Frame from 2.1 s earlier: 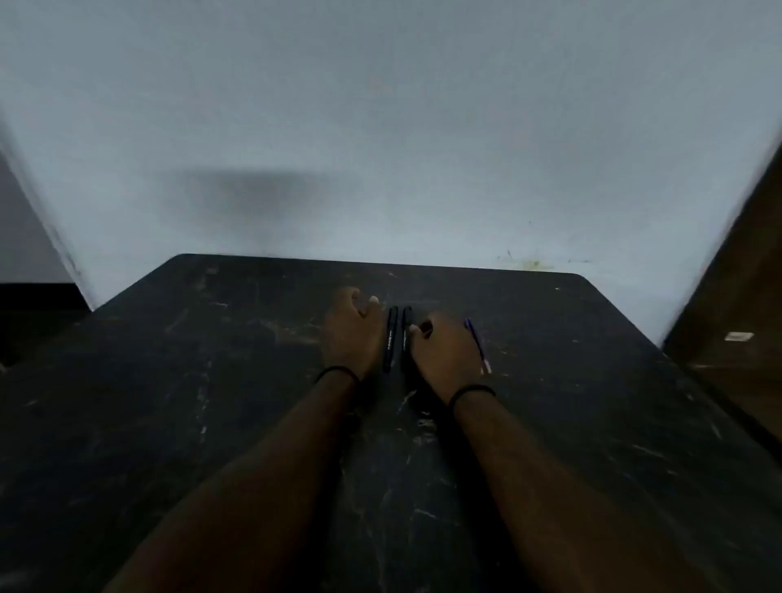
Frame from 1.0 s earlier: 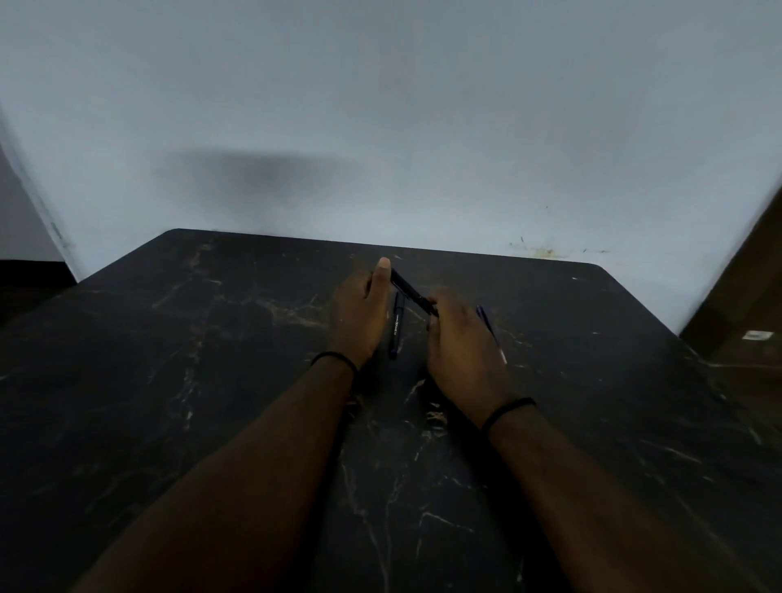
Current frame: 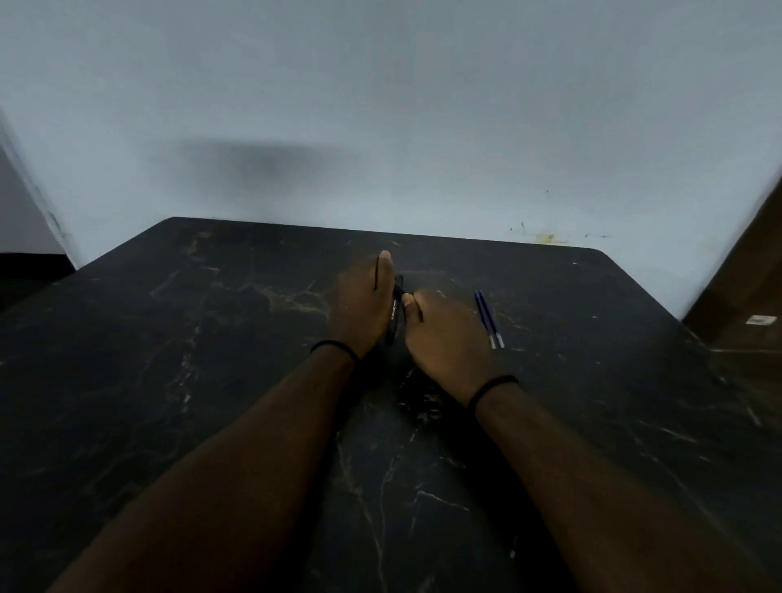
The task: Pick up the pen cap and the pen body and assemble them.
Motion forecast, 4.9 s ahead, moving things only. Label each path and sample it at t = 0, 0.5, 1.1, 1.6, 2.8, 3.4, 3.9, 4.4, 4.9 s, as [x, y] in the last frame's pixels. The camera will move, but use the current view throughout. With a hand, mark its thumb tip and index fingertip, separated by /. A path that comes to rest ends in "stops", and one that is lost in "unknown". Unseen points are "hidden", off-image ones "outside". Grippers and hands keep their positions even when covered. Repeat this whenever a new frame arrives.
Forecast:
black pen barrel: [404, 296] [408, 300] [434, 306] [429, 287] [417, 294] [415, 291] [413, 288] [426, 299] [434, 304]
black pen grip with blue tip: hidden hidden [417, 290] [419, 258] [396, 265] [399, 268] [400, 269] [399, 270] [387, 261]
left hand: [382, 253]/[383, 290] [371, 249]/[373, 286] [350, 285]/[334, 299] [385, 250]/[400, 255] [396, 265]/[404, 266] [403, 268]/[408, 271] [404, 268]/[409, 274] [404, 264]/[405, 275] [387, 256]/[391, 267]
right hand: [405, 292]/[414, 323] [395, 287]/[423, 340] [416, 292]/[443, 328] [436, 273]/[415, 284] [410, 298]/[419, 294] [413, 288]/[410, 294] [416, 286]/[408, 296] [411, 298]/[421, 293] [420, 293]/[421, 310]

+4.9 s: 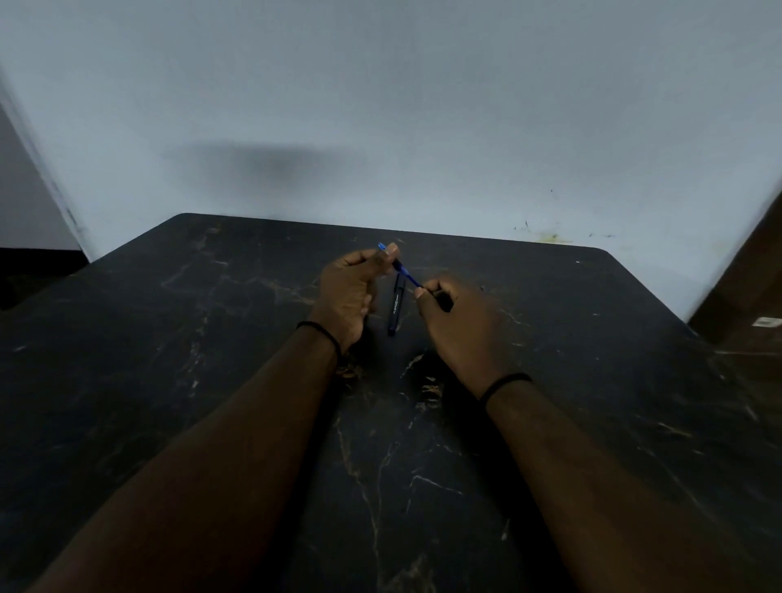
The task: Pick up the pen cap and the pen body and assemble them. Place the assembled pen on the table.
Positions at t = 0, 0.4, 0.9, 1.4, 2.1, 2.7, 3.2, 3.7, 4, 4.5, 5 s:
black pen barrel: [435, 298] [437, 300] [437, 302] [466, 262] [448, 309] [397, 263] stops
black pen grip with blue tip: [390, 256] [331, 267] [329, 284] [325, 304] stops
blue ink refill: [412, 279] [411, 283] [411, 284] [457, 237] [447, 239] [478, 248] [509, 286] [487, 295] [472, 296] [459, 292] [483, 298]
left hand: [389, 251]/[394, 262] [341, 255]/[335, 281] [327, 287]/[310, 289] [430, 294]/[437, 277] [449, 305]/[451, 302] [408, 274]/[405, 279] [406, 273]/[392, 296] [404, 272]/[396, 285] [404, 270]/[397, 284] [403, 272]/[396, 288] [404, 272]/[391, 293]
right hand: [421, 287]/[422, 304] [421, 291]/[424, 306] [420, 292]/[422, 305] [454, 256]/[454, 258] [442, 258]/[440, 256] [484, 264]/[471, 245] [515, 298]/[515, 320] [495, 309]/[498, 326] [475, 298]/[485, 324] [466, 295]/[473, 316] [497, 309]/[500, 318]

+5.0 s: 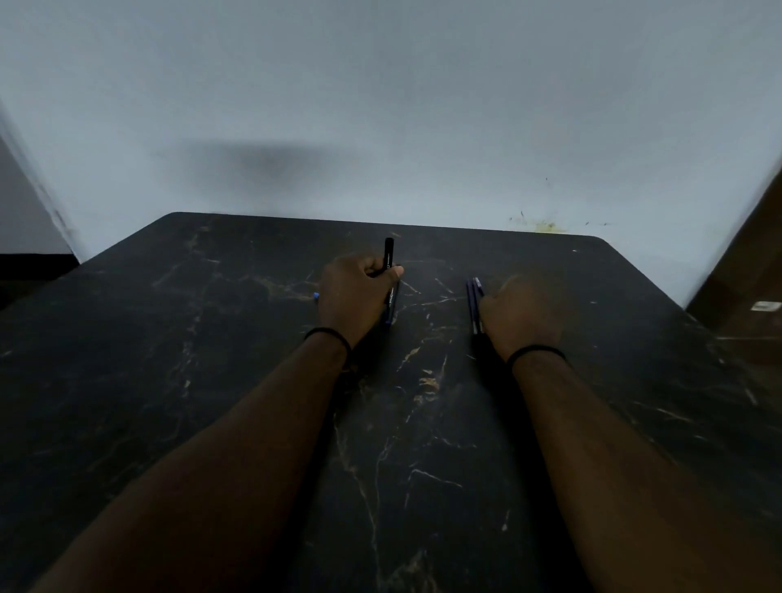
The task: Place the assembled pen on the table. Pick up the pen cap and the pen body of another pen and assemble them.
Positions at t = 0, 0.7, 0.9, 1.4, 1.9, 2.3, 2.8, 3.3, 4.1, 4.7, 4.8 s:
black pen barrel: [389, 256] [389, 256] [389, 256] [388, 255] [392, 254] [396, 260] [412, 269] [409, 260] [436, 288] stops
blue ink refill: hidden [454, 287] [452, 285] [445, 279] [470, 216] [466, 226] [474, 222] [425, 225] [438, 229] [433, 231] [432, 233]
blue ink refill: [472, 308] [449, 297] [440, 293] [427, 308] stops
left hand: [398, 265]/[385, 286] [397, 265]/[388, 282] [397, 265]/[388, 283] [399, 265]/[391, 280] [399, 261]/[386, 280] [400, 267]/[393, 277] [415, 273]/[411, 268] [417, 266]/[411, 274] [354, 269]/[332, 288] [320, 284]/[308, 286] [317, 285]/[309, 287]
right hand: [493, 299]/[497, 309] [449, 288]/[473, 302] [449, 300]/[467, 304] [446, 284]/[461, 307] [460, 251]/[460, 214] [446, 245]/[498, 188] [449, 246]/[496, 195] [436, 249]/[456, 220] [435, 251]/[440, 255] stops

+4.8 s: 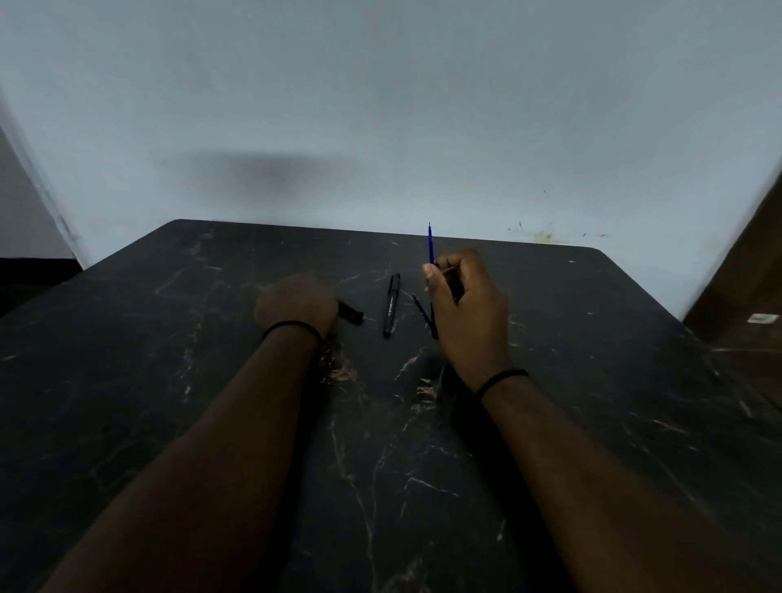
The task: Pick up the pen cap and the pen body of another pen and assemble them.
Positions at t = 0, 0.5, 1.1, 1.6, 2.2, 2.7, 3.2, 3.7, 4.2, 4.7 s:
black pen grip with blue tip: hidden [342, 260] [366, 260] [398, 267] [398, 267] [394, 267] [392, 267] stops
blue ink refill: [431, 243] [402, 265] [392, 281] hidden hidden hidden hidden hidden hidden hidden
left hand: [318, 293]/[309, 295] [326, 238]/[341, 273] [351, 238]/[370, 265] [396, 252]/[393, 284] [397, 262]/[400, 275] [393, 264]/[397, 273] [390, 263]/[396, 273] stops
right hand: [430, 265]/[435, 270] [416, 276]/[416, 278] [407, 288]/[407, 292] [416, 282]/[418, 283] [416, 292]/[422, 290] [422, 284]/[425, 302] [418, 282]/[418, 297] [411, 292]/[426, 284] [421, 299]/[431, 293] [418, 296]/[428, 299]

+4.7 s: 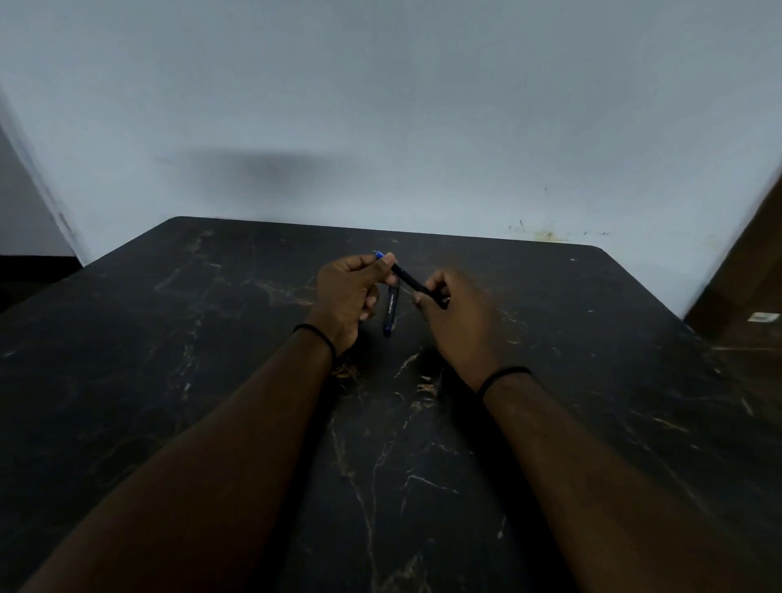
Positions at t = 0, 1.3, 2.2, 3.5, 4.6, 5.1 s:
black pen barrel: [424, 290] [417, 293] [407, 301] [409, 291] [394, 306] [397, 302]
black pen cap: [358, 317] [358, 317] [358, 317] hidden [347, 264] [349, 268]
black pen grip with blue tip: [389, 263] [381, 262] [378, 264] [387, 261] [370, 286] [372, 286]
left hand: [386, 260]/[392, 268] [381, 253]/[380, 267] [376, 250]/[384, 264] [349, 298]/[337, 304] [332, 251]/[346, 257] [340, 249]/[338, 263]
right hand: [419, 294]/[429, 296] [405, 297]/[416, 300] [410, 288]/[398, 301] [410, 294]/[417, 311] [397, 312]/[405, 320] [403, 308]/[410, 312]

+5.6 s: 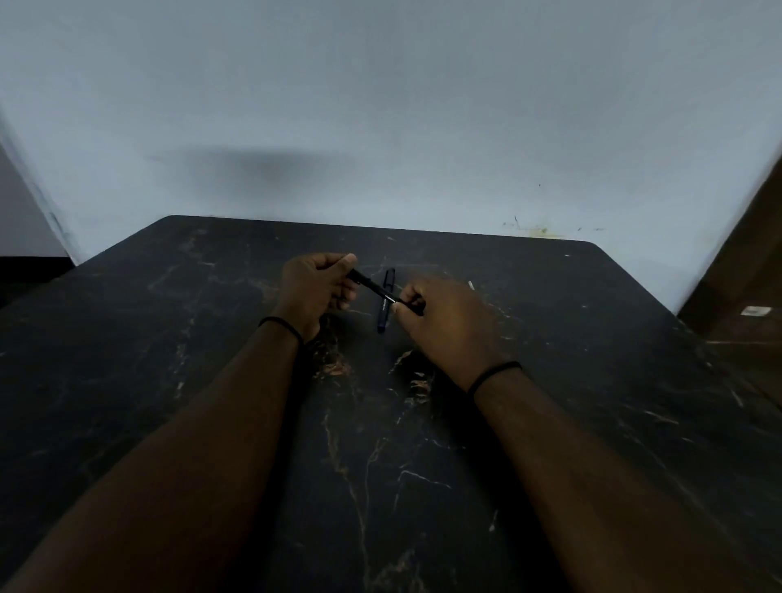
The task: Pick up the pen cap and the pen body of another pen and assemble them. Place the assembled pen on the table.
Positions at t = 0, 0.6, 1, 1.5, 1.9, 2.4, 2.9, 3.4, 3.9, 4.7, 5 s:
black pen barrel: [395, 300] [391, 300] [386, 301] [396, 293] [421, 287] [383, 296] [376, 297] [375, 318] [375, 318] hidden hidden
black pen cap: [359, 278] [362, 280] [360, 278] [374, 265] [413, 262] [387, 281] [384, 282] [383, 282] [383, 283] hidden hidden
black capped pen: [386, 300] [386, 300] [386, 300] [386, 300] [387, 290] [336, 265] [331, 264] [406, 231] [398, 256] [373, 282] [371, 282]
left hand: [352, 259]/[355, 267] [355, 263]/[365, 269] [352, 262]/[363, 266] [352, 248]/[361, 268] [393, 290]/[372, 295] [344, 268]/[334, 282] [340, 269]/[335, 284] [392, 254]/[384, 270] [367, 232]/[374, 261] [346, 241]/[345, 275] [333, 235]/[340, 267]
right hand: [397, 303]/[404, 306] [395, 306]/[399, 313] [390, 300]/[399, 313] [405, 299]/[410, 312] [424, 291]/[432, 309] [392, 296]/[406, 317] [377, 291]/[398, 296] [444, 237]/[431, 260] [395, 261]/[403, 264] [367, 281]/[380, 300] [361, 276]/[380, 306]

